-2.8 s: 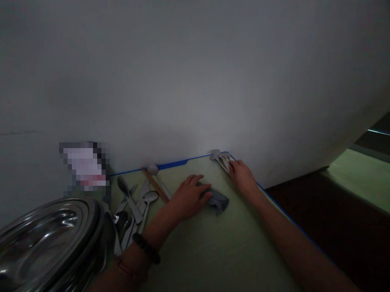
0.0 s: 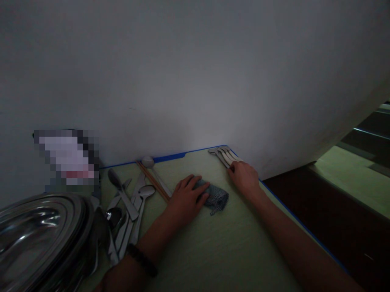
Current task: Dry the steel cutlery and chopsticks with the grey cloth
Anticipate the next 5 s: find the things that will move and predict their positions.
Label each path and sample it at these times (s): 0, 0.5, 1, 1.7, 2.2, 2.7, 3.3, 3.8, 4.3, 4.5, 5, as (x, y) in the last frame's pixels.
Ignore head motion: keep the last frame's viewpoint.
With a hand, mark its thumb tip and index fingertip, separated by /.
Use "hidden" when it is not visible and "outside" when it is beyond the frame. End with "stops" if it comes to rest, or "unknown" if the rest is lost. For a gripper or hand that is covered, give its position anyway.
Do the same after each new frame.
grey cloth: (214, 197) (213, 197) (187, 195) (185, 193) (192, 195) (187, 190) (184, 193) (177, 192) (184, 180) (185, 178) (181, 175)
long slim steel spoon: (157, 177) (157, 177) (157, 177) (157, 177) (157, 177) (154, 174) (156, 179) (157, 182) (160, 190) (160, 194) (154, 191)
pair of wooden chopsticks: (155, 182) (155, 182) (155, 182) (155, 182) (153, 189) (154, 206) (149, 215) (145, 223) stops
left hand: (207, 195)/(209, 184) (200, 192)/(203, 179) (165, 222)/(162, 198) (153, 214)/(153, 195) (172, 202)/(174, 186) (169, 193)/(162, 184) unknown
right hand: (230, 168)/(232, 170) (219, 168)/(220, 165) (184, 192)/(184, 184) (184, 186)/(182, 182) (197, 174)/(195, 178) (191, 173)/(192, 174) (186, 180)/(185, 176) (175, 205)/(174, 178) (189, 173)/(190, 180) (194, 170)/(190, 175) (188, 169)/(189, 160)

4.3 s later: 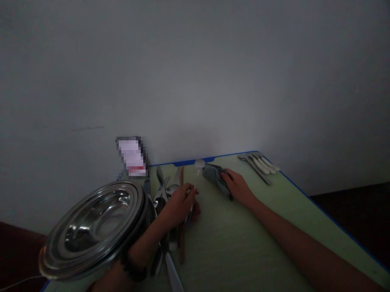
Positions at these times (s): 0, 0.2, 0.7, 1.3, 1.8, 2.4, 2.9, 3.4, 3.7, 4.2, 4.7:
grey cloth: (217, 179) (219, 177) (215, 175) (210, 178) (215, 174) (220, 175) (216, 172) (222, 169) (214, 172) (219, 169) (216, 172)
long slim steel spoon: (196, 186) (195, 189) (192, 185) (191, 184) (200, 191) (206, 190) (204, 188) (204, 188) (205, 192) (209, 194) (207, 196)
left hand: (197, 189)/(199, 194) (198, 191)/(201, 192) (193, 186)/(197, 188) (192, 186)/(196, 187) (202, 196)/(205, 199) (204, 197)/(209, 202) (205, 196)/(202, 201) (205, 196)/(203, 201) (208, 201)/(205, 205) (209, 207)/(212, 210) (207, 207)/(209, 209)
right hand: (221, 173)/(221, 180) (225, 171)/(222, 175) (220, 170)/(221, 161) (216, 175)/(219, 162) (228, 161)/(220, 165) (223, 166)/(221, 167) (223, 165)/(218, 167) (227, 160)/(220, 165) (220, 167)/(217, 167) (223, 162)/(220, 163) (218, 170)/(217, 165)

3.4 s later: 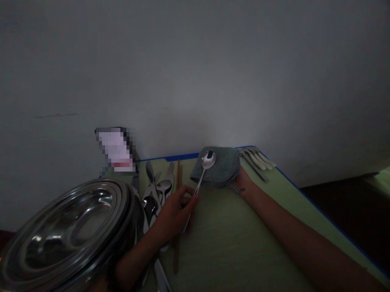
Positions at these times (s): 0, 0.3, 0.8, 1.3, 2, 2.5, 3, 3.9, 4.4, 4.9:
grey cloth: (218, 166) (208, 169) (214, 166) (211, 169) (210, 169) (213, 166) (212, 170) (214, 167) (215, 169) (216, 171)
long slim steel spoon: (198, 187) (199, 192) (203, 194) (201, 196) (202, 193) (202, 189) (199, 184) (198, 182) (199, 180) (204, 182)
left hand: (199, 196)/(197, 201) (202, 202)/(199, 205) (203, 208)/(206, 210) (201, 207)/(203, 209) (200, 206)/(202, 210) (200, 203)/(202, 208) (198, 196)/(199, 204) (193, 196)/(193, 204) (196, 197)/(194, 213) (199, 200)/(197, 219)
right hand: (224, 156)/(216, 161) (216, 163)/(212, 163) (219, 158)/(215, 160) (213, 167)/(212, 162) (213, 171)/(213, 161) (215, 160)/(212, 165) (218, 164)/(214, 159) (221, 156)/(216, 158) stops

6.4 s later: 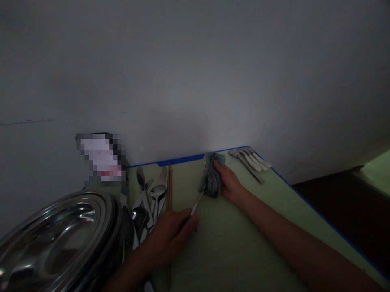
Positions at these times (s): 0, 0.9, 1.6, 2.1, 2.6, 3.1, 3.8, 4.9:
grey cloth: (211, 174) (202, 186) (200, 187) (200, 186) (203, 178) (204, 182) (206, 181) (203, 187)
long slim steel spoon: (200, 197) (200, 184) (199, 188) (200, 195) (201, 202) (196, 200) (197, 203) (204, 192)
left hand: (198, 218)/(194, 234) (198, 219)/(194, 233) (197, 218)/(193, 235) (198, 232)/(187, 247) (196, 234)/(189, 245) (192, 219)/(192, 231) (197, 218)/(194, 232) (193, 208)/(191, 233)
right hand: (213, 160)/(210, 163) (203, 169)/(201, 177) (202, 169)/(199, 174) (205, 167)/(199, 172) (214, 165)/(206, 165) (206, 171)/(208, 167) (207, 166)/(205, 170) (199, 170)/(199, 181)

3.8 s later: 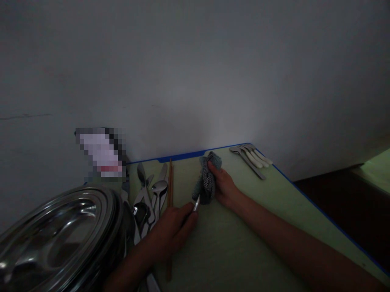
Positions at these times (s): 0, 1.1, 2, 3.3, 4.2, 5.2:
grey cloth: (207, 177) (204, 183) (252, 190) (257, 195) (242, 210) (202, 209)
long slim steel spoon: (198, 199) (205, 188) (210, 194) (221, 197) (186, 206) (164, 193)
left hand: (198, 213)/(194, 227) (194, 204)/(192, 228) (186, 195)/(193, 210) (199, 216)/(200, 197) (175, 218)/(171, 201) (154, 206)/(165, 203)
right hand: (208, 162)/(206, 166) (200, 165)/(200, 177) (237, 191)/(237, 195) (239, 198)/(244, 200) (221, 206)/(220, 207) (174, 210)/(180, 208)

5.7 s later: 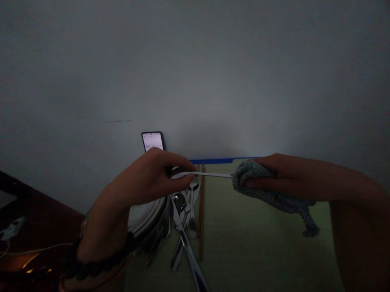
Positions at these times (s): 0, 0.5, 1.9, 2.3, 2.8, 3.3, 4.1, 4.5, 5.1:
grey cloth: (265, 191) (250, 193) (256, 189) (243, 197) (246, 191) (257, 192) (246, 197) (263, 191) (245, 194)
long slim steel spoon: (206, 174) (208, 178) (210, 176) (213, 178) (209, 178) (210, 178) (213, 179) (211, 177) (214, 179)
left hand: (193, 178)/(196, 177) (201, 184)/(207, 184) (203, 171)/(191, 187) (213, 177)/(199, 193) (205, 170)/(192, 192) (202, 173)/(188, 191) (214, 176)/(201, 195) (202, 171)/(188, 189) (215, 172)/(204, 193)
right hand: (251, 187)/(244, 189) (232, 187)/(231, 192) (237, 183)/(236, 189) (222, 189)/(225, 196) (228, 186)/(227, 192) (234, 184)/(233, 192) (227, 189)/(229, 196) (240, 185)/(241, 193) (227, 187)/(226, 192)

